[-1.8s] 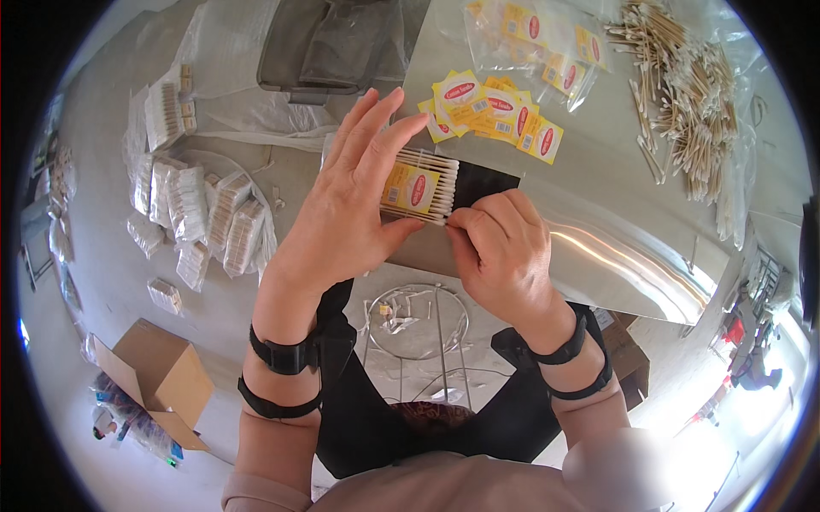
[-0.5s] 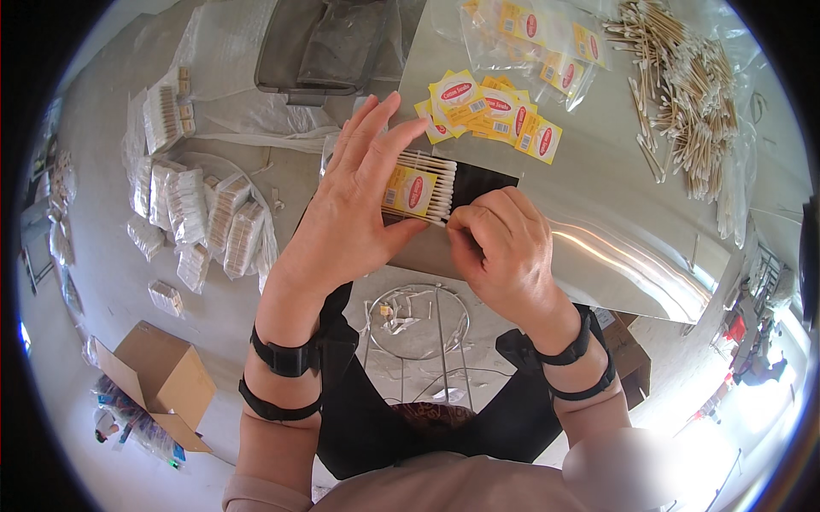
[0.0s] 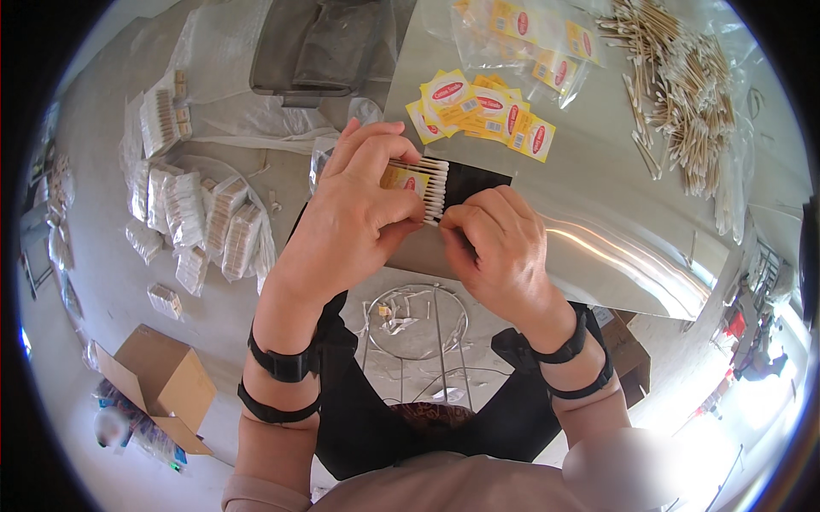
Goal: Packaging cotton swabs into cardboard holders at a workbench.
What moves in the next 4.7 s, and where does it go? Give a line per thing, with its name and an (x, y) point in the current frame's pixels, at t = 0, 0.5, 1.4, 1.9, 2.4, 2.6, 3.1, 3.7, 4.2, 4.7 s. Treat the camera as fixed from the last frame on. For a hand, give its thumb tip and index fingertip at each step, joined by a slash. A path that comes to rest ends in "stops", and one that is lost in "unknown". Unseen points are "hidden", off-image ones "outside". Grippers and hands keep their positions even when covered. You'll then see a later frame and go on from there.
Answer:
cotton swab pack with yellow label: (410, 188) (419, 188) (405, 187) (394, 183) (389, 186) (404, 188) (406, 186) (416, 190) (416, 192) (424, 193)
left hand: (401, 225)/(406, 213) (415, 204)/(414, 192) (270, 149)/(371, 109) (261, 145)/(360, 101) (259, 139)/(357, 94) (258, 134)/(361, 90) unknown
right hand: (452, 231)/(455, 223) (450, 231)/(453, 221) (458, 227)/(459, 210) (386, 229)/(414, 145) (384, 228)/(417, 146) (457, 217)/(488, 147) (470, 209)/(472, 134) (450, 231)/(455, 221) stops

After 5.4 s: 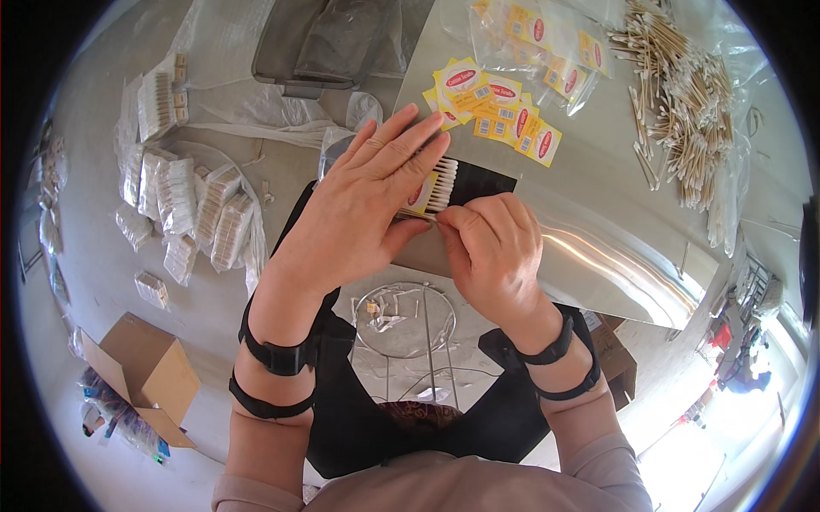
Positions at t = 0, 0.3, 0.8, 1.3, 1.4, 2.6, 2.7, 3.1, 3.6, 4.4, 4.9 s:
cotton swab pack with yellow label: (427, 189) (427, 188) (431, 192) (452, 185) (449, 182) (432, 184) stops
row of wooden cotton swabs: hidden hidden hidden hidden hidden (623, 122) (620, 124) (573, 194) (571, 207) (575, 212) (557, 208)
single wooden cotton swab: hidden hidden hidden hidden hidden hidden hidden (619, 177) (605, 175) (591, 178) (588, 184)
right hand: (450, 230)/(450, 215) (447, 225)/(451, 214) (448, 223)/(455, 216) (468, 225)/(483, 221) (485, 215)/(501, 211) (601, 166)/(618, 140) (601, 173)/(616, 146) (582, 226)/(587, 209) (605, 203)/(615, 198) (609, 200)/(612, 192) (575, 215)/(581, 211)

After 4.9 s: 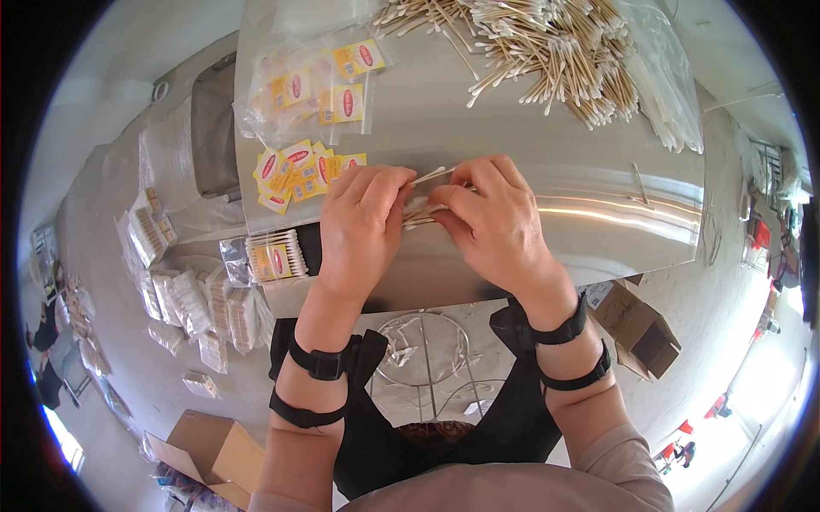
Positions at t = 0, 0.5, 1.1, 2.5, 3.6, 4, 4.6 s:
row of wooden cotton swabs: (422, 212) (438, 211) (430, 214) (439, 215) (427, 226) stops
left hand: (401, 188)/(406, 178) (400, 186)/(400, 183) (387, 182)/(395, 167) (387, 210)/(411, 191) (380, 214)/(404, 167) (381, 212)/(403, 165) (367, 203)/(379, 158)
right hand: (450, 208)/(446, 204) (484, 183)/(486, 175) (464, 204)/(460, 198) (480, 169)/(473, 162) (478, 171)/(460, 156) (457, 132)/(469, 89) (464, 188)/(453, 179)

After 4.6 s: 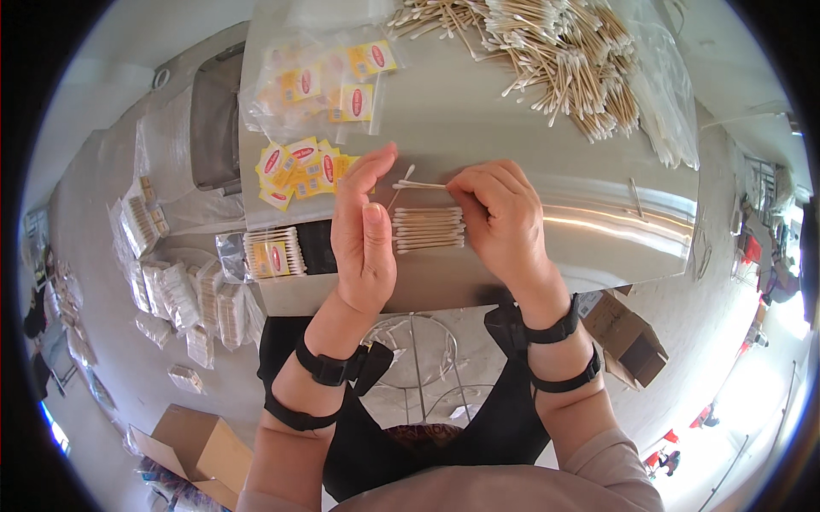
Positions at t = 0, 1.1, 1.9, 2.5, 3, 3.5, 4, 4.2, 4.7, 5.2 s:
left hand: (373, 204)/(387, 159) (351, 213)/(346, 211) (400, 194)/(416, 173) (395, 195)/(410, 172) (357, 218)/(392, 157) (368, 229)/(409, 158) unknown
right hand: (467, 193)/(457, 184) (468, 192)/(463, 184) (458, 203)/(460, 195) (461, 189)/(460, 179) (458, 214)/(437, 170) (490, 203)/(469, 216) (455, 242)/(466, 256) (459, 238)/(468, 252) (459, 229)/(462, 243) (459, 223)/(456, 231)

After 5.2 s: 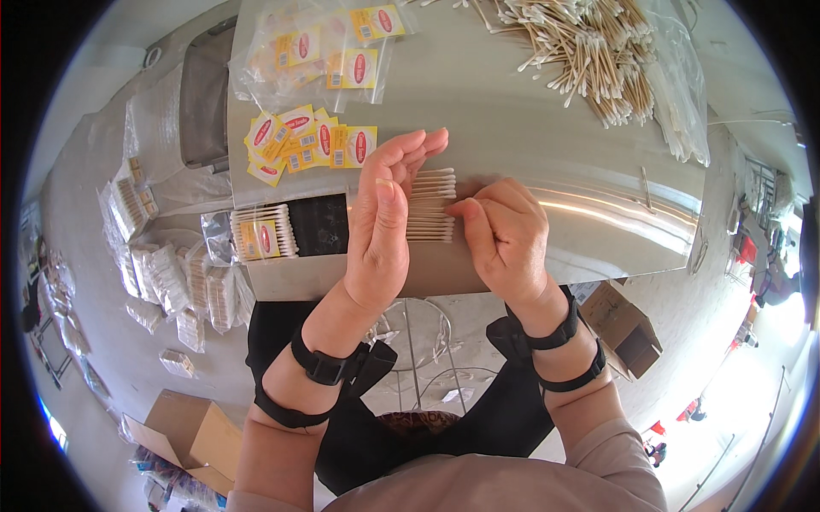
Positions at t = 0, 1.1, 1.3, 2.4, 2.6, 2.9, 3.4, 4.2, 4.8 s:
row of wooden cotton swabs: (428, 206) (428, 210) (431, 210) (411, 209) (399, 215) (393, 215) (404, 225) (375, 214) (339, 220)
right hand: (464, 203)/(461, 212) (463, 182)/(460, 181) (457, 184)/(454, 182) (421, 243)/(431, 170) (410, 248)/(412, 177) (406, 248)/(404, 180) (409, 243)/(402, 176) (395, 245)/(389, 181) (365, 248)/(352, 189)

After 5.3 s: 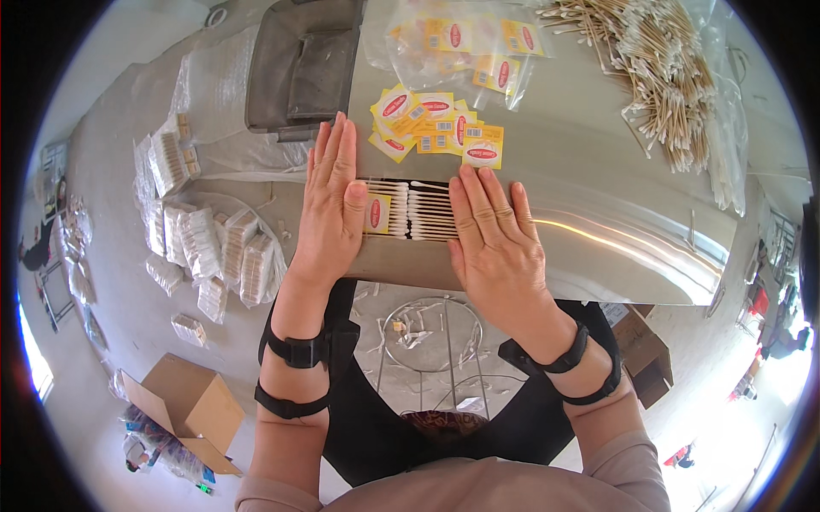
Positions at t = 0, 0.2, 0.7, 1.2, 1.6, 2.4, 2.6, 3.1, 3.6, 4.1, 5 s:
cotton swab pack with yellow label: (379, 210) (377, 210) (377, 210) (376, 209) (371, 210) (367, 210) (364, 209) (368, 211) hidden hidden (358, 211)
row of wooden cotton swabs: (434, 210) (433, 210) (432, 210) (431, 210) (472, 205) (494, 208) (494, 208) (485, 205) (448, 214) (437, 211) (416, 207)

